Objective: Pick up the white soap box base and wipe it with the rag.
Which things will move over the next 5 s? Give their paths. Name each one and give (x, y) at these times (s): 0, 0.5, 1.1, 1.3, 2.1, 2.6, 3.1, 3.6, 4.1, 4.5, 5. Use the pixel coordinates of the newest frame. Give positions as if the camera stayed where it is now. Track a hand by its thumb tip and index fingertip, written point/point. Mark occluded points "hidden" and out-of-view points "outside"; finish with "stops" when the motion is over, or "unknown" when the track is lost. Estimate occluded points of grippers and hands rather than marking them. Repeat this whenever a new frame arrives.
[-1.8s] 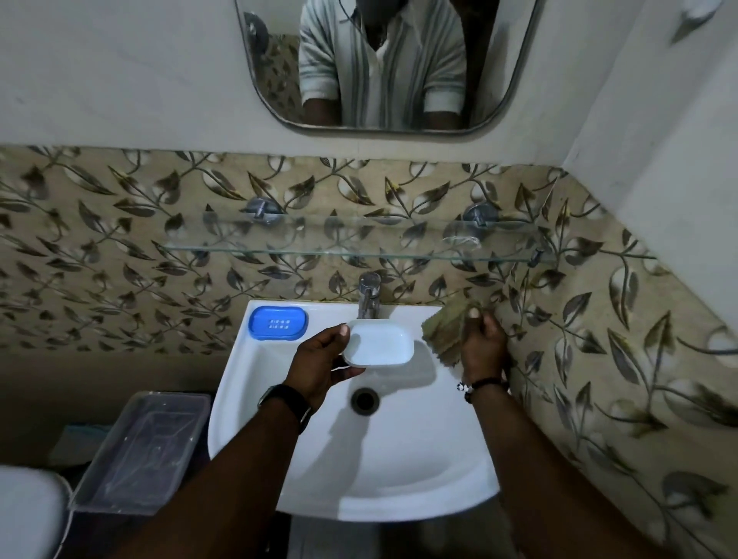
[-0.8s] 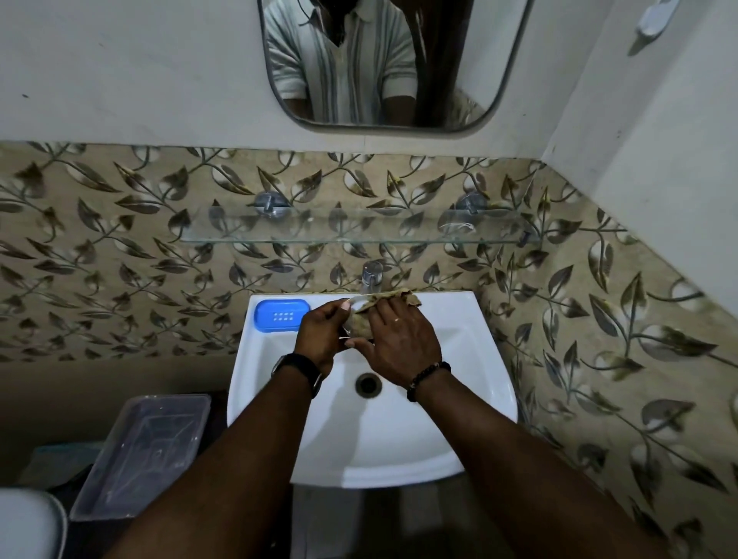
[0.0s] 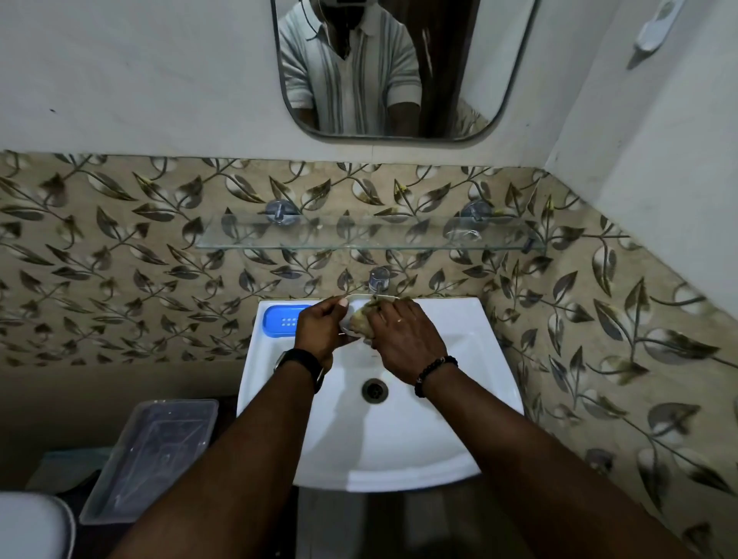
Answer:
white soap box half: (367, 309) (360, 314) (377, 308) (383, 306) (391, 300) (388, 295) (407, 323) (405, 324) (399, 331) (409, 326) (383, 326)
olive-brown rag: (366, 317) (367, 317) (370, 312) (406, 296) (423, 288) (407, 306) (404, 363) (420, 354) (429, 360) (398, 342) (381, 343)
left hand: (345, 303)/(349, 302) (351, 289)/(365, 293) (366, 319)/(372, 313) (366, 304)/(363, 314) (374, 288)/(383, 290) (387, 310)/(390, 314) (406, 322)/(405, 327) (396, 341)/(392, 336) (376, 329)/(366, 310) (394, 335)/(390, 312) (363, 332)/(360, 316)
right hand: (372, 336)/(375, 312) (363, 334)/(364, 325) (383, 324)/(367, 301) (418, 305)/(411, 279) (407, 289)/(404, 299) (392, 316)/(381, 319) (425, 309)/(394, 318) (417, 329)/(419, 336) (427, 336)/(433, 343) (404, 347)/(389, 335) (400, 346)/(387, 341)

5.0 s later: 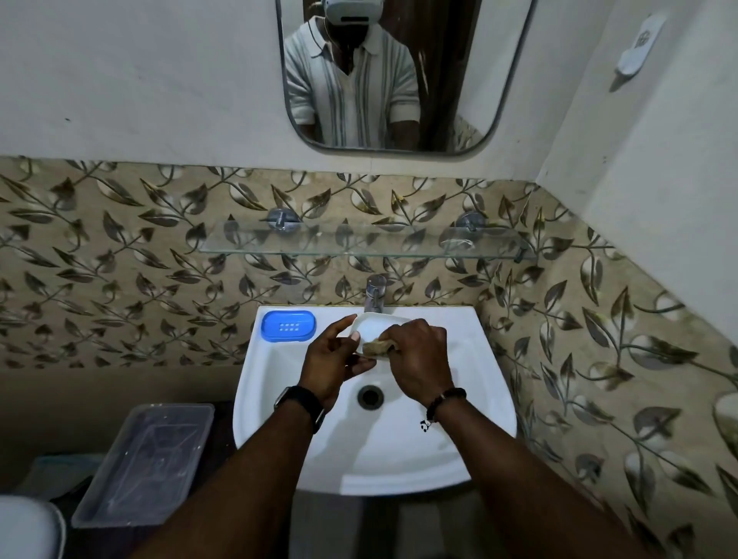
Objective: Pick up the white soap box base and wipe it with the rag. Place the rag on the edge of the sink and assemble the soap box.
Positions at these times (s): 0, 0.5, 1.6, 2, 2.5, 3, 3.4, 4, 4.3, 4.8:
white soap box half: (378, 331) (355, 321) (337, 334) (346, 326) (346, 319) stops
olive-brown rag: (376, 347) (402, 366) (341, 379) (337, 364) (339, 364) (336, 377) (409, 371) (453, 336) (454, 313) (451, 306)
left hand: (359, 336)/(356, 321) (328, 323)/(324, 308) (317, 337)/(308, 326) (332, 337)/(323, 331) (332, 340)/(331, 339) (326, 360)/(326, 374) (403, 373)/(402, 357) (431, 345)/(428, 346) (439, 331)/(435, 330) (446, 338)/(452, 314)
right hand: (394, 350)/(382, 346) (393, 326)/(394, 338) (345, 356)/(341, 366) (349, 343)/(348, 351) (344, 335)/(343, 345) (337, 366)/(340, 367) (422, 371)/(422, 366) (478, 326)/(473, 318) (473, 300)/(462, 296) (450, 342)/(451, 324)

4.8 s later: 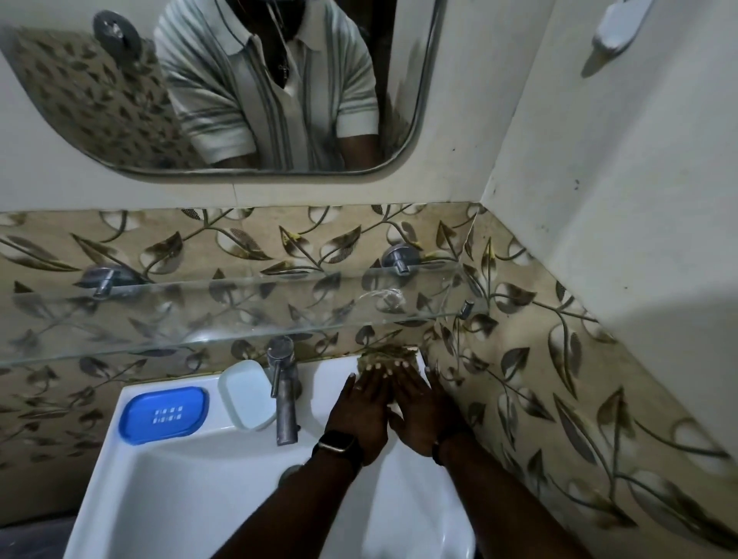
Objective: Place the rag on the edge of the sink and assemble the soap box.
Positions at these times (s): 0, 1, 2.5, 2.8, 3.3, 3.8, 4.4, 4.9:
white soap box half: (247, 394) (247, 394) (244, 387) (165, 424) (83, 481) (44, 506) (96, 473) (141, 425)
blue slotted soap box half: (164, 415) (164, 415) (164, 415) (164, 415) (164, 415) (154, 416) (170, 399) (160, 424)
olive-brown rag: (386, 364) (354, 401) stops
left hand: (382, 406)/(390, 370) (346, 413)/(349, 374) (162, 466)/(168, 460) (144, 445)/(169, 443) (60, 512)/(110, 459) (22, 531)/(65, 480) (96, 483)/(117, 449) (158, 451)/(159, 416)
right hand: (389, 411)/(391, 378) (364, 407)/(364, 368) (236, 434)/(236, 428) (176, 472)/(186, 465) (129, 473)/(122, 452) (151, 448)/(167, 385) (163, 405)/(180, 400) (152, 439)/(138, 414)

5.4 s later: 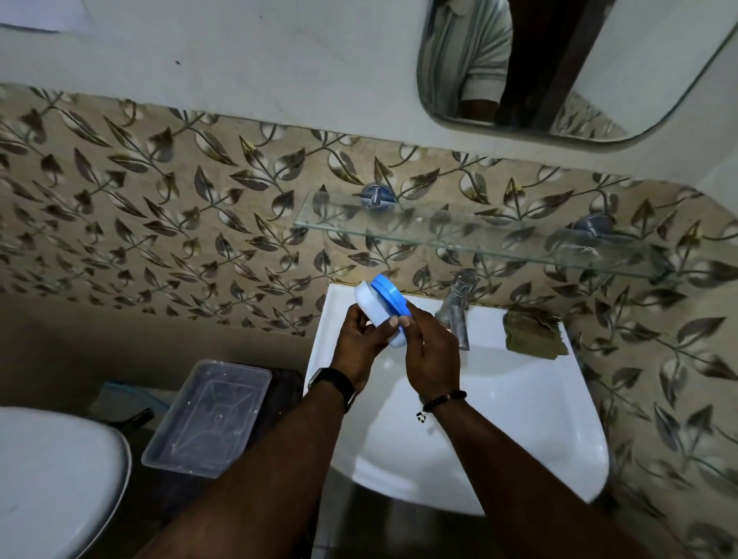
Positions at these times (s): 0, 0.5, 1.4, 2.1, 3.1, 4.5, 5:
white soap box half: (375, 308) (381, 309) (390, 321) (392, 329) (393, 332) (456, 298) (494, 218)
blue slotted soap box half: (391, 296) (396, 304) (408, 322) (410, 329) (408, 326) hidden (488, 249)
left hand: (399, 320)/(385, 304) (406, 329)/(392, 305) (411, 338)/(405, 313) (414, 350)/(408, 321) (420, 352)/(407, 317) (432, 304)/(425, 275) (472, 249)/(458, 201)
right hand: (410, 318)/(406, 304) (411, 326)/(409, 307) (409, 356)/(421, 309) (413, 361)/(420, 323) (411, 362)/(417, 327) (491, 300)/(496, 279) (500, 245)/(539, 203)

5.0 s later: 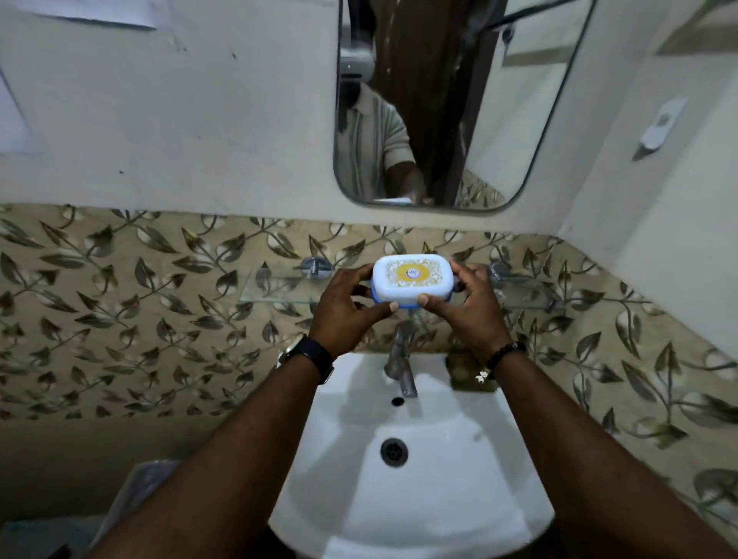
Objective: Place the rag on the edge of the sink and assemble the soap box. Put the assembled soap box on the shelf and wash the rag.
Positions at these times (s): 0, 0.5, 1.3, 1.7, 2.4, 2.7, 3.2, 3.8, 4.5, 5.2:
white soap box half: (412, 277) (422, 262) (420, 270) stops
blue slotted soap box half: (409, 303) (420, 285) stops
olive-brown rag: (468, 372) (468, 372) (468, 372) (468, 372) (468, 372) (468, 372) (468, 372) (473, 363) (500, 374) (331, 364)
left hand: (396, 305)/(379, 267) (412, 282)/(400, 256) (414, 282)/(399, 259) (411, 284)/(395, 259) (475, 361)/(467, 320) (496, 402)/(488, 363) (489, 406)/(479, 373) (466, 388)/(476, 377) (488, 360)/(489, 360) (299, 348)/(297, 347)
right hand: (419, 298)/(443, 261) (428, 277)/(444, 255) (426, 280)/(436, 265) (426, 285)/(440, 267) (479, 330)/(492, 320) (498, 361)/(507, 354) (505, 391)/(506, 366) (486, 410)/(483, 383) (518, 366)/(513, 363) (349, 332)/(357, 324)

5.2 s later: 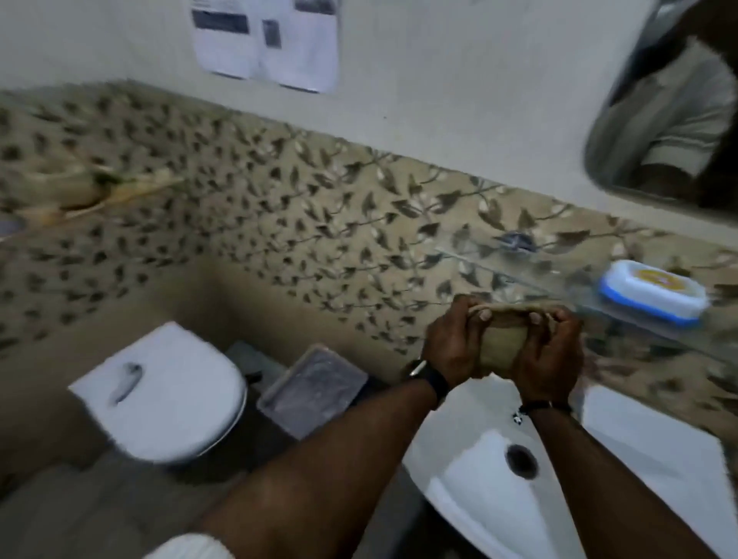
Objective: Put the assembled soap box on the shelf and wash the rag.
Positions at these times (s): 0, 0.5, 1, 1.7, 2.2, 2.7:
olive-brown rag: (505, 339) (343, 298) (306, 355) (311, 370) stops
left hand: (483, 309)/(480, 307) (318, 283)/(317, 285) (290, 351)/(291, 362) (303, 379)/(299, 371) (317, 398)/(314, 385) (320, 395)/(315, 382)
right hand: (539, 316)/(549, 314) (357, 264)/(366, 261) (313, 336)/(317, 334) (322, 369)/(323, 356) (318, 386)/(317, 368) (317, 389)/(316, 368)

